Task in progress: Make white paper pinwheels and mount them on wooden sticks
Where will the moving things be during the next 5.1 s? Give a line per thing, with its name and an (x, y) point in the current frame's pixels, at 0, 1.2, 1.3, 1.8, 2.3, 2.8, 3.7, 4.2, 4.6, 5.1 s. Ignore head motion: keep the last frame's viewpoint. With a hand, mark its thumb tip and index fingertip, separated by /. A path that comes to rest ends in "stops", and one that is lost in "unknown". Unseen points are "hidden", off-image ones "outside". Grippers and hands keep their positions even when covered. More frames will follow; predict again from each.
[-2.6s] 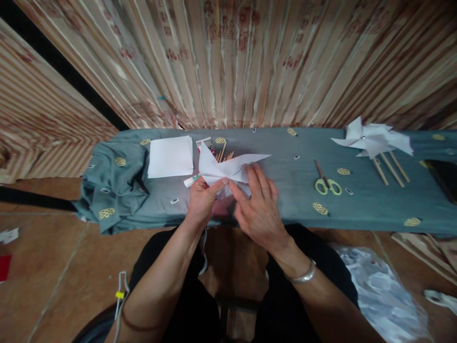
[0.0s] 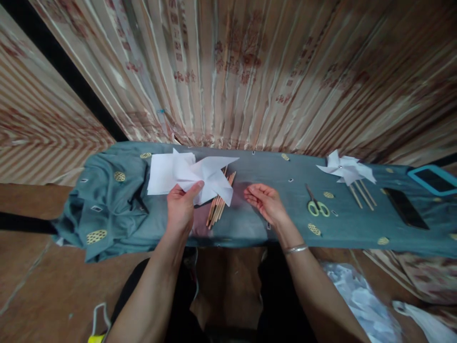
white paper pinwheel: (203, 178) (252, 182) (251, 183) (261, 187) (265, 186) (265, 188) stops
small metal thumbtack: hidden hidden hidden (275, 206) (269, 194) (267, 194) (265, 196) stops
left hand: (207, 182)/(199, 180) (253, 185)/(247, 180) (253, 185)/(246, 181) (262, 190)/(257, 187) (267, 192)/(262, 190) (268, 195)/(262, 193) (265, 197)/(261, 192) stops
right hand: (250, 189)/(249, 191) (274, 208)/(268, 206) (273, 208)/(268, 208) (278, 208)/(274, 206) (273, 199)/(269, 198) (271, 198)/(267, 197) (268, 200)/(266, 199) stops

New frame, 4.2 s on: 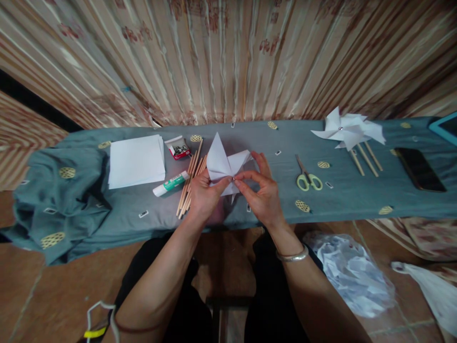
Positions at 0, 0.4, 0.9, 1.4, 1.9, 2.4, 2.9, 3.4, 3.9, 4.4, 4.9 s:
white paper pinwheel: (229, 170) (230, 169) (231, 171) (231, 171) (234, 173) (234, 177) stops
right hand: (237, 181)/(235, 181) (237, 182)/(235, 182) (236, 182)/(237, 181) (234, 181)/(258, 157) (236, 183)/(239, 176) (236, 183)/(236, 178) (236, 184)/(235, 183) stops

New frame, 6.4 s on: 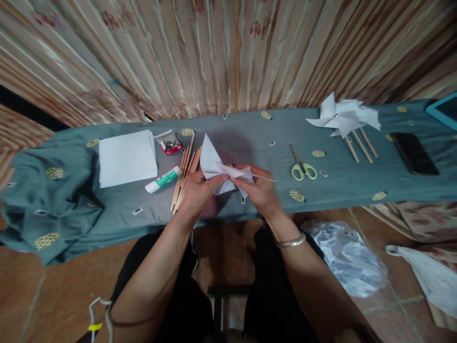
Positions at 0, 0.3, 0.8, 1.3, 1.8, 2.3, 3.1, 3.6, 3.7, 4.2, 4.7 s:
white paper pinwheel: (226, 171) (226, 174) (224, 183) (223, 191) (227, 188) (240, 188) (241, 190) (245, 194) (246, 194) (253, 205) (254, 205)
wooden stick: hidden hidden hidden hidden hidden hidden (205, 170) (197, 176) (196, 176) (215, 178) (249, 180)
left hand: (228, 177)/(226, 173) (228, 179)/(227, 176) (226, 187)/(223, 185) (229, 194)/(223, 188) (228, 197)/(225, 188) (193, 171)/(197, 168) (202, 171)/(205, 172) (209, 172)/(213, 173) (208, 171)/(212, 172) unknown
right hand: (230, 178)/(233, 174) (228, 181)/(229, 176) (228, 186)/(230, 183) (231, 194)/(229, 190) (234, 191)/(233, 187) (246, 193)/(247, 186) (249, 196)/(248, 190) (254, 199)/(252, 193) (254, 199)/(252, 193) (259, 203)/(255, 195) (262, 203)/(263, 191)

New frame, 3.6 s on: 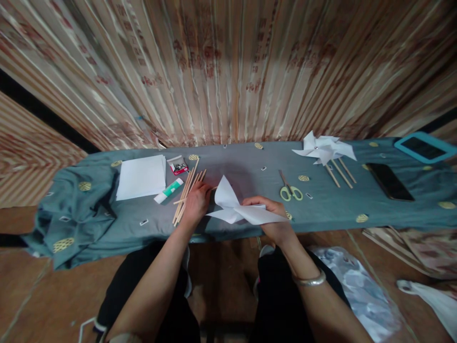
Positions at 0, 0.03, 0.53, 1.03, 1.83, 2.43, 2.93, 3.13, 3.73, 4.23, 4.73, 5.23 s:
white paper pinwheel: (237, 208) (237, 208) (240, 214) (239, 212) (235, 212) (235, 211) (236, 211) (237, 212) (238, 213) (240, 200) (232, 196) (228, 196)
wooden stick: (199, 193) (199, 193) (214, 194) (238, 196) (240, 197) (242, 197) (243, 197) (244, 198) (244, 200) (225, 208) (207, 216) (203, 215)
small metal thumbtack: hidden hidden hidden hidden hidden hidden hidden hidden hidden (243, 200) (233, 196) (230, 195)
right hand: (244, 212)/(242, 208) (244, 212)/(243, 208) (245, 213)/(242, 206) (245, 211)/(245, 202) (244, 212)/(243, 204) (245, 212)/(243, 203) (246, 212)/(244, 204) (246, 212)/(244, 204) (245, 215)/(246, 204) (242, 203)/(245, 198) (235, 196)/(233, 189) (231, 196)/(229, 187)

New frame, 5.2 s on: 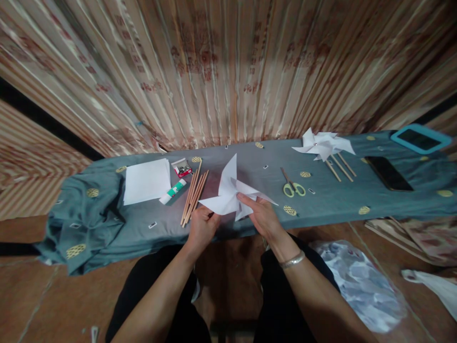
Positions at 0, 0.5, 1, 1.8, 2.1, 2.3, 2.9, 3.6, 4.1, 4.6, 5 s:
white paper pinwheel: (234, 194) (235, 197) (235, 195) (234, 195) (233, 196) (234, 200) (241, 215) (238, 212) stops
wooden stick: (211, 214) (212, 217) (213, 217) hidden hidden hidden (232, 198) (240, 201) stops
left hand: (220, 212)/(220, 223) (220, 215)/(219, 228) (222, 216)/(221, 228) (216, 214)/(218, 225) (218, 212)/(221, 217) (220, 208)/(223, 209) (231, 215)/(225, 211) (233, 217)/(229, 212) stops
right hand: (238, 194)/(235, 186) (238, 196)/(236, 190) (238, 194)/(236, 189) (237, 196)/(235, 188) (237, 197)/(235, 193) (238, 205)/(239, 199) (243, 216)/(243, 209) (243, 211)/(242, 204) (242, 212)/(241, 204) stops

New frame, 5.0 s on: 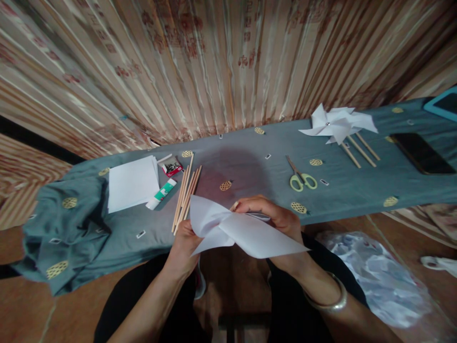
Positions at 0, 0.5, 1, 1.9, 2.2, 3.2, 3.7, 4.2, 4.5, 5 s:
white paper pinwheel: (231, 225) (232, 209) (232, 204) (228, 219) (221, 226) stops
wooden stick: (234, 206) hidden hidden (210, 270) (210, 282) (220, 278) (224, 277) (219, 278) stops
small metal thumbtack: hidden hidden (235, 205) (229, 220) hidden hidden hidden hidden hidden hidden
left hand: (227, 233)/(224, 224) (223, 232)/(215, 236) (218, 230)/(218, 233) (222, 246)/(220, 251) (220, 252)/(219, 252) (226, 248)/(225, 247) (227, 250)/(226, 246) (223, 256)/(228, 251) stops
right hand: (235, 229)/(235, 215) (237, 217)/(238, 209) (235, 205)/(231, 196) (227, 226)/(229, 213) (217, 233)/(221, 218) (228, 225)/(229, 227) (227, 224)/(230, 225) (227, 223)/(224, 225) stops

